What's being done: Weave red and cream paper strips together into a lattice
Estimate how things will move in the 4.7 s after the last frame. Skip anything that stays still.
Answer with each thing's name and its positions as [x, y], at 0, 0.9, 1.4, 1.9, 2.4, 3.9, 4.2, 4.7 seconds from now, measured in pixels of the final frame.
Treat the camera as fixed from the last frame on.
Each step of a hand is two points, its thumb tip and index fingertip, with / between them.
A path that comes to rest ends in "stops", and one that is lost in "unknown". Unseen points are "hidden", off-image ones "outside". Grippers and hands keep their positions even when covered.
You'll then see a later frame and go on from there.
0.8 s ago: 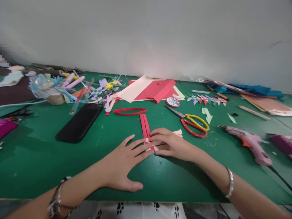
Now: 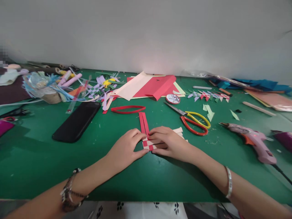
left hand: [148, 148]/[148, 141] [149, 149]/[149, 143] [148, 150]/[146, 146] [143, 166]/[149, 149] [138, 178]/[148, 150] [153, 150]/[154, 138] stops
right hand: [152, 151]/[148, 142] [152, 149]/[150, 146] [153, 149]/[152, 145] [161, 158]/[156, 147] [163, 157]/[157, 146] [166, 162]/[157, 150] [168, 145]/[161, 134] [166, 134]/[166, 136]

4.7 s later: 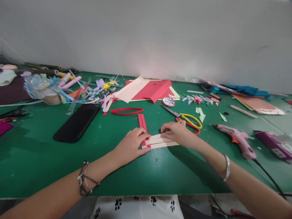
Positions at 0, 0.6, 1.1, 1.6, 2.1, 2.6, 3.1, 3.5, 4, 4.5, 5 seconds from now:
folded red paper strip: [127, 111] [127, 111] [127, 111] [127, 111] [127, 111] [127, 111] [127, 111] [126, 111] [176, 107] [180, 114] [184, 116]
red and cream paper strip lattice: [153, 140] [154, 141] [154, 141] [155, 141] [155, 141] [156, 141] [157, 143] [153, 144] [167, 140] [147, 135] [146, 132]
left hand: [150, 148]/[151, 139] [150, 148]/[151, 140] [150, 148]/[150, 140] [148, 150]/[150, 142] [143, 180]/[154, 147] [141, 186]/[153, 148] [143, 182]/[155, 145] [145, 144]/[148, 131] [161, 152]/[164, 145] [181, 151]/[180, 142] [182, 143]/[181, 145]
right hand: [162, 133]/[162, 136] [164, 136]/[164, 138] [163, 139]/[167, 142] [163, 139]/[167, 142] [165, 137]/[170, 141] [172, 136]/[173, 140] [157, 114]/[151, 112] [136, 111]/[133, 112] [181, 112]/[180, 113] [188, 121]/[187, 122] [191, 122]/[190, 121]

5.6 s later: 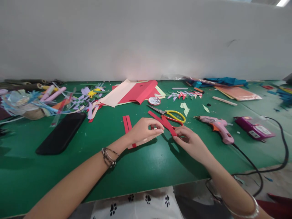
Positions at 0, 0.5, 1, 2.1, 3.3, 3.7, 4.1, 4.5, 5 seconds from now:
folded red paper strip: [166, 123] [168, 130] [166, 130] [163, 129] [164, 129] [162, 130] [163, 130] [162, 129] [159, 128]
left hand: [163, 131]/[163, 133] [162, 129]/[160, 132] [160, 129]/[160, 133] [158, 129]/[162, 133] [157, 134]/[153, 136] [158, 133]/[155, 136] [152, 130]/[153, 132] [153, 131]/[152, 130] [156, 133]/[152, 134]
right hand: [173, 136]/[174, 139] [174, 142]/[173, 143] [170, 139]/[170, 142] [161, 134]/[164, 134] [165, 135]/[165, 137] [162, 133]/[163, 133] [163, 133]/[166, 133] [162, 134]/[165, 134] [159, 136]/[159, 139]

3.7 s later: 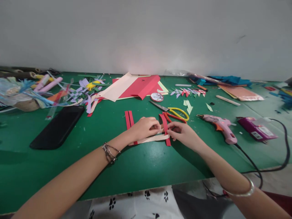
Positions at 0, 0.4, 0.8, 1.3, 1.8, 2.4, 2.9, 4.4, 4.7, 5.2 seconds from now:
folded red paper strip: [166, 128] [167, 128] [166, 126] [163, 125] [164, 129] [164, 128] [164, 127] [162, 130] [160, 131] [160, 131]
scissors with yellow and red handles: [171, 111] [171, 111] [171, 111] [171, 111] [170, 110] [171, 110] [169, 105] stops
left hand: [161, 130]/[158, 133] [155, 127]/[156, 130] [156, 128]/[155, 127] [160, 131]/[155, 131] [158, 129]/[150, 131] [158, 133]/[151, 137] [158, 134]/[149, 136] [158, 132]/[150, 135] [158, 132]/[151, 135] [158, 132]/[149, 133]
right hand: [166, 131]/[166, 131] [166, 131]/[169, 131] [166, 132]/[169, 132] [163, 134]/[163, 137] [163, 120]/[160, 116] [166, 116]/[160, 116] [167, 110]/[162, 111] [160, 123]/[158, 121] [156, 124]/[154, 117] [160, 135]/[161, 136]

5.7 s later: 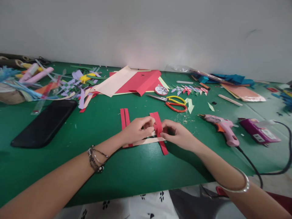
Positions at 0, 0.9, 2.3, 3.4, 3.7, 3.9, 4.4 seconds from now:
folded red paper strip: [159, 131] [159, 132] [157, 135] [156, 136] [156, 136] stops
left hand: [152, 129]/[151, 132] [154, 131]/[157, 126] [150, 128]/[148, 131] [147, 129]/[146, 132] [144, 130]/[144, 133] [145, 130]/[146, 133] [149, 134]/[150, 134]

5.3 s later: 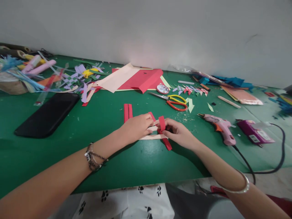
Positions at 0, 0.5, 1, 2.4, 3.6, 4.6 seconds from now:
left hand: [151, 132]/[153, 129] [150, 129]/[148, 132] [151, 129]/[153, 126] [151, 127]/[149, 130] [149, 124]/[146, 127] [152, 129]/[149, 127]

